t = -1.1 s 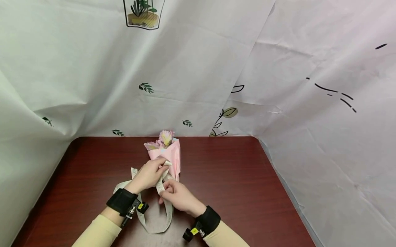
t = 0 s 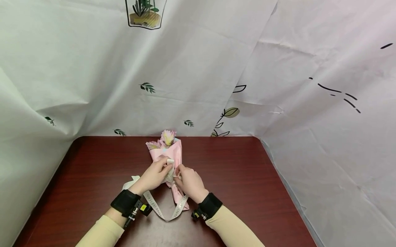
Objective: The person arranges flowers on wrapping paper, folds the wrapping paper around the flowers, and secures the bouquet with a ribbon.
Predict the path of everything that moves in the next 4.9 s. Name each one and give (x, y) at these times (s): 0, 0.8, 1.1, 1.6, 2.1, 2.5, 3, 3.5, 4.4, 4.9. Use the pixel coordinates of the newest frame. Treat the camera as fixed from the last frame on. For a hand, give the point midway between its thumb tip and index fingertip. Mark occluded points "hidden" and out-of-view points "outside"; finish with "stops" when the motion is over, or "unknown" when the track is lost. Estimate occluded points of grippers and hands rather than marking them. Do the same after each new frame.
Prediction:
left hand: (173, 168) (174, 172) (176, 175) (175, 180) (170, 179) (175, 180) (171, 171) (172, 176) (169, 174) (165, 170)
right hand: (176, 178) (176, 178) (179, 178) (179, 179) (178, 178) (174, 178) (177, 177) (179, 176) (182, 175) (191, 170)

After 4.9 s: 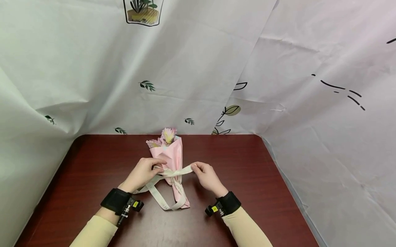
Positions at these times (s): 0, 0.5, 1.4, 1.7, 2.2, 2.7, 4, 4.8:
pink wrapped flower bouquet: (171, 157) (171, 157) (171, 157) (171, 157) (171, 157) (174, 158) (175, 156) (179, 156)
cream ribbon: (174, 174) (174, 174) (175, 175) (176, 175) (176, 175) (179, 174) (182, 174) (187, 175)
right hand: (191, 168) (190, 169) (198, 167) (208, 161) (187, 171) (200, 159) (200, 165) (194, 163)

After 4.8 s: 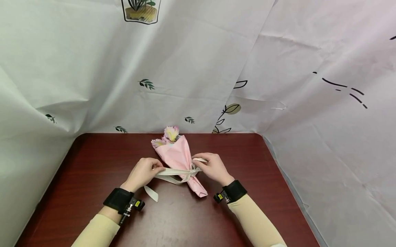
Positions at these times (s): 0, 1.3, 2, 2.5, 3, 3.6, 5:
left hand: (163, 172) (160, 174) (159, 174) (159, 175) (158, 177) (153, 179) (159, 168)
right hand: (193, 162) (202, 164) (200, 169) (205, 159) (212, 160) (219, 153) (194, 158)

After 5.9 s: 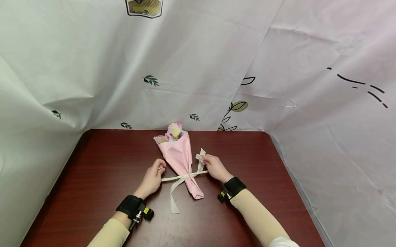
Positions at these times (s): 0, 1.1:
pink wrapped flower bouquet: (179, 153) (176, 162)
cream ribbon: (187, 176) (179, 184)
left hand: (164, 169) (149, 153)
right hand: (201, 160) (202, 150)

